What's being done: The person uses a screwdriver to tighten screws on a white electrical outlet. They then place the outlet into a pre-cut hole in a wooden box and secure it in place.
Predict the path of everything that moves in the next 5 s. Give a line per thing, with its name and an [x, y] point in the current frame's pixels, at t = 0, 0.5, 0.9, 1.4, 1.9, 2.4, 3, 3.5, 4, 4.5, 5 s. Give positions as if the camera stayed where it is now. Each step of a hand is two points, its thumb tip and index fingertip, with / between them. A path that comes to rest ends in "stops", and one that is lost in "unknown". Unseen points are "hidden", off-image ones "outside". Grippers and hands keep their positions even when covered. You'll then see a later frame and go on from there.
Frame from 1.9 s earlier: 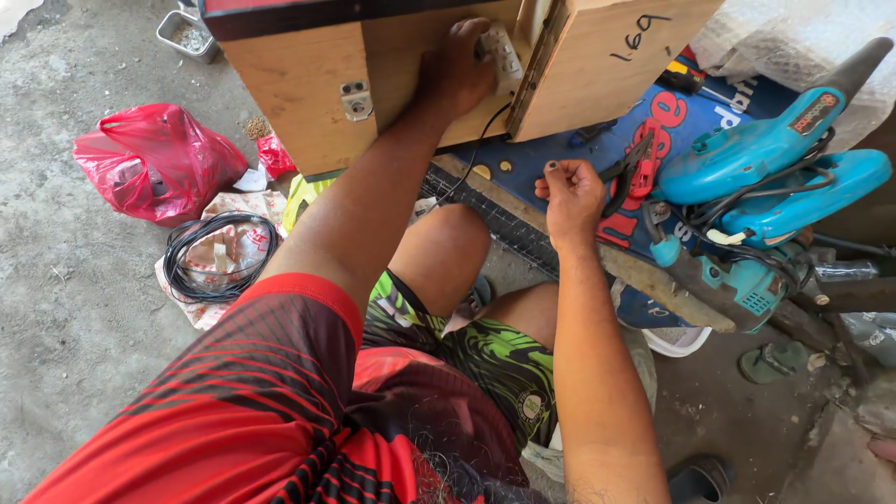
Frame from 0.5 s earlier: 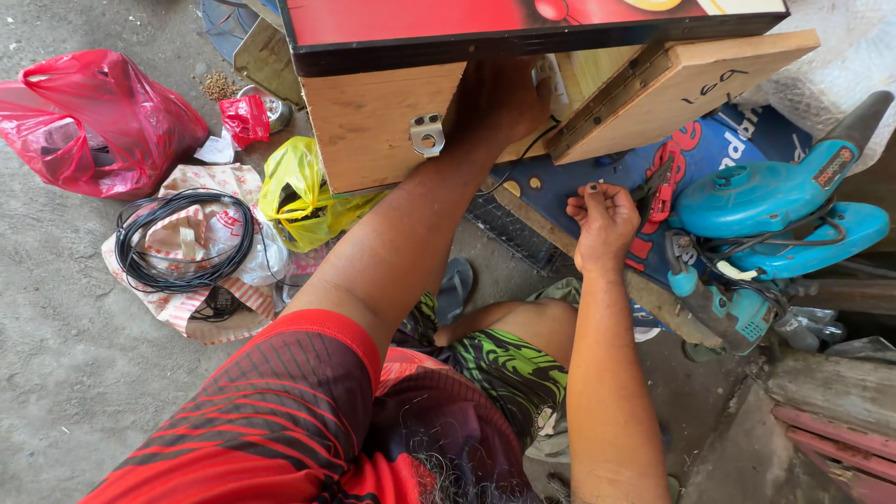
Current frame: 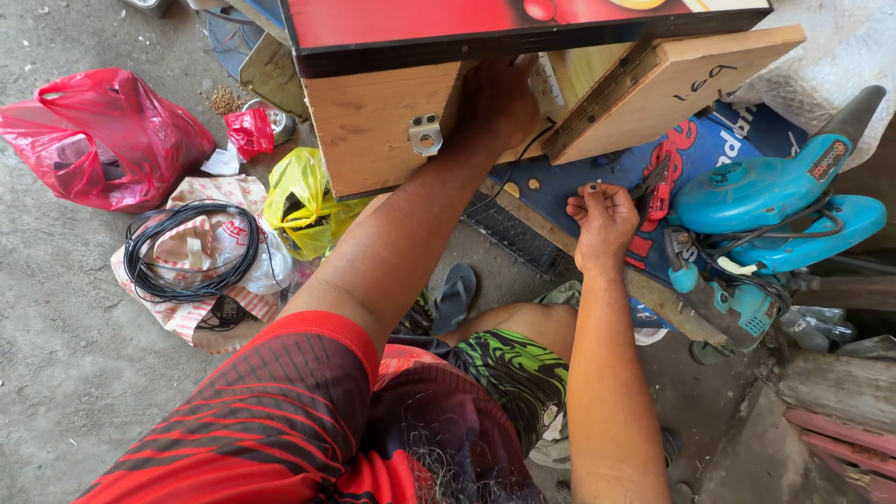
left hand: [521, 90]/[532, 51] [501, 93]/[509, 32] [543, 110]/[555, 88] [540, 132]/[556, 97] [540, 132]/[550, 92] [550, 121]/[556, 90] [550, 137]/[573, 80] [544, 127]/[544, 61] [549, 127]/[557, 61] [552, 120]/[553, 67] [544, 120]/[544, 55]

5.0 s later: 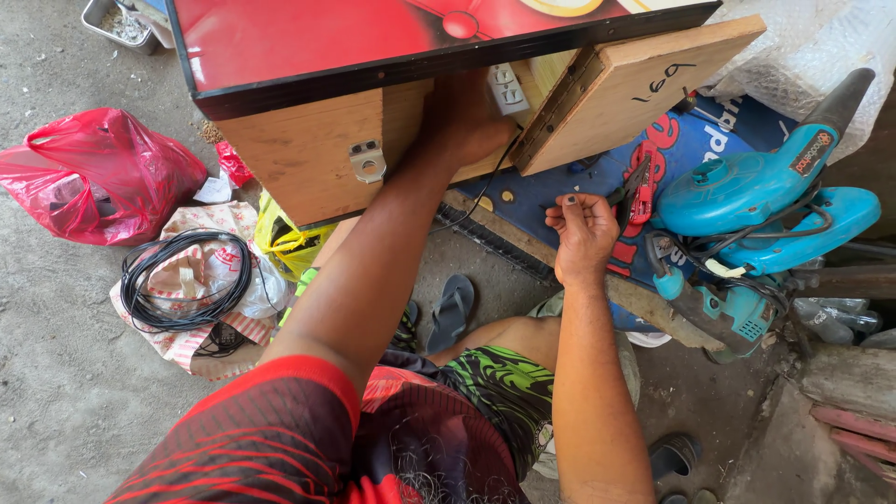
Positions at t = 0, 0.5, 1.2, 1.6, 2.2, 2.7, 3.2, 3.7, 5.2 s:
white electrical outlet with black cord: [507, 88] [505, 89] [506, 92] [507, 93] [507, 90] [504, 87] [505, 90] [504, 91] [472, 97]
left hand: [499, 124]/[492, 58] [502, 114]/[477, 56] [504, 124]/[498, 57] [504, 125]/[496, 55] [507, 122]/[490, 61] [506, 123]/[487, 60] [502, 124]/[489, 62] [503, 123]/[487, 62] [456, 124]/[451, 69]

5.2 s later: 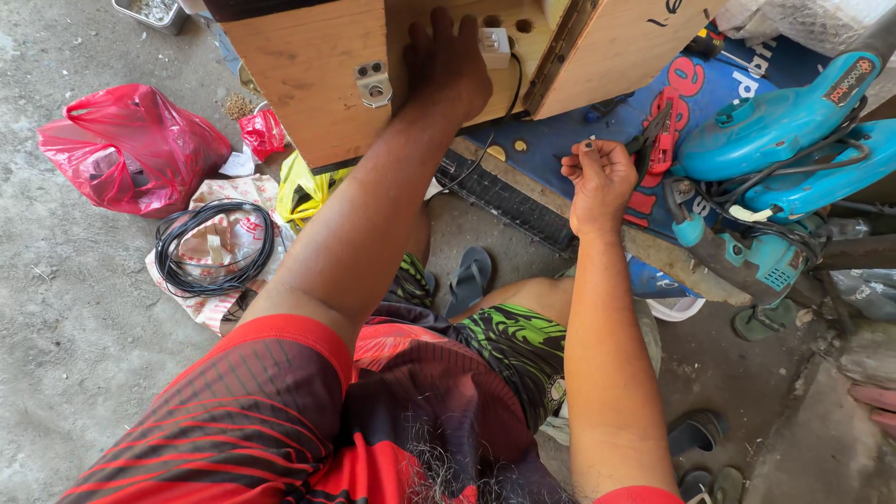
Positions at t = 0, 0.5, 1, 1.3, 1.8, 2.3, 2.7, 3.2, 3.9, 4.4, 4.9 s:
white electrical outlet with black cord: [487, 46] [482, 55] [487, 66] [504, 79] [502, 91] [512, 83] [545, 128] [517, 86] [530, 61] stops
wooden box with red top and hinged door: [441, 56] [441, 56] [424, 21] [427, 26] [418, 22] [483, 10] [531, 29] [524, 28] [505, 12] stops
left hand: [471, 75]/[466, 17] [469, 81]/[460, 29] [471, 93]/[467, 41] [481, 102]/[486, 60] [480, 118]/[490, 73] [492, 101]/[515, 62] [519, 131]/[541, 109] [491, 92]/[518, 59] [502, 68]/[519, 33] [504, 65]/[527, 33] [503, 72]/[525, 39]
right hand: [587, 143]/[586, 148] [545, 126]/[565, 110] [608, 39]/outside [628, 70]/[702, 50] [617, 93]/[700, 73] [643, 123]/[684, 130] [697, 189]/[733, 193] [667, 134]/[722, 132] [478, 213]/[495, 193] [463, 153]/[477, 141] [454, 141]/[484, 112]

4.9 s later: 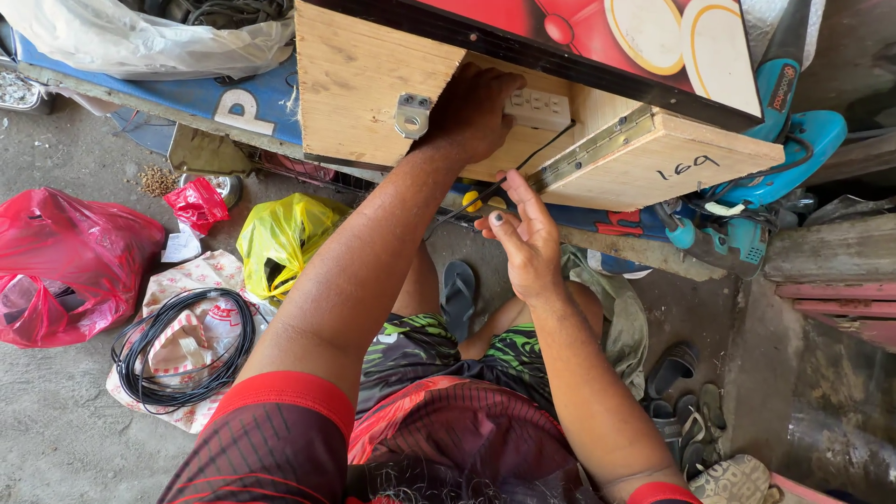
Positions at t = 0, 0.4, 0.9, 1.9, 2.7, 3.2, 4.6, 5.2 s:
white electrical outlet with black cord: [535, 108] [537, 112] [533, 111] [536, 128] [547, 133] [559, 133] [565, 166] [565, 166]
wooden box with red top and hinged door: [521, 81] [521, 81] [521, 81] [510, 116] [547, 185] stops
left hand: [504, 121]/[519, 84] [512, 129]/[517, 87] [509, 127]/[514, 85] [511, 140]/[517, 101] [518, 142]/[524, 95] [527, 144]/[533, 92] [490, 314]/[485, 286] [486, 339]/[481, 315]
right hand: [496, 216]/[509, 174] [513, 233]/[511, 202] [810, 95]/[801, 83] [749, 98]/[732, 92] [643, 276]/[636, 268] [542, 300]/[546, 294] [527, 318]/[529, 303] [501, 340]/[502, 324]

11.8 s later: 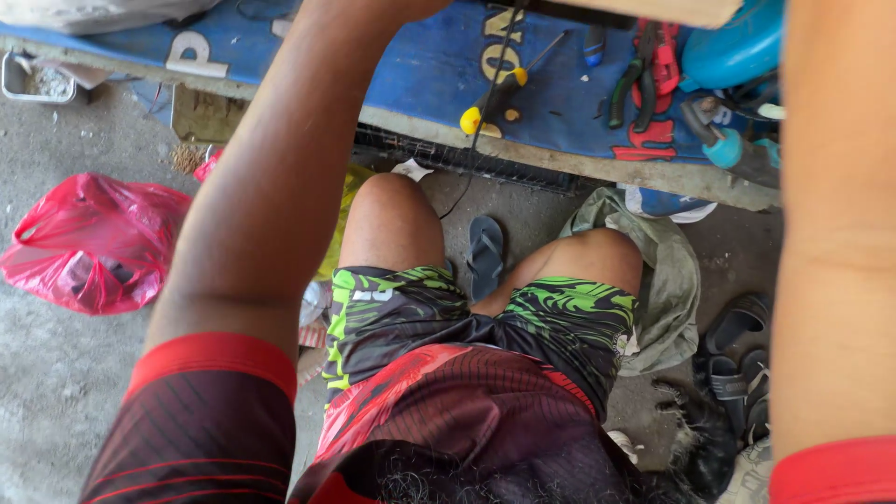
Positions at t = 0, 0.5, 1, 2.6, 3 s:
white electrical outlet with black cord: hidden outside [445, 4] [414, 35] [414, 35]

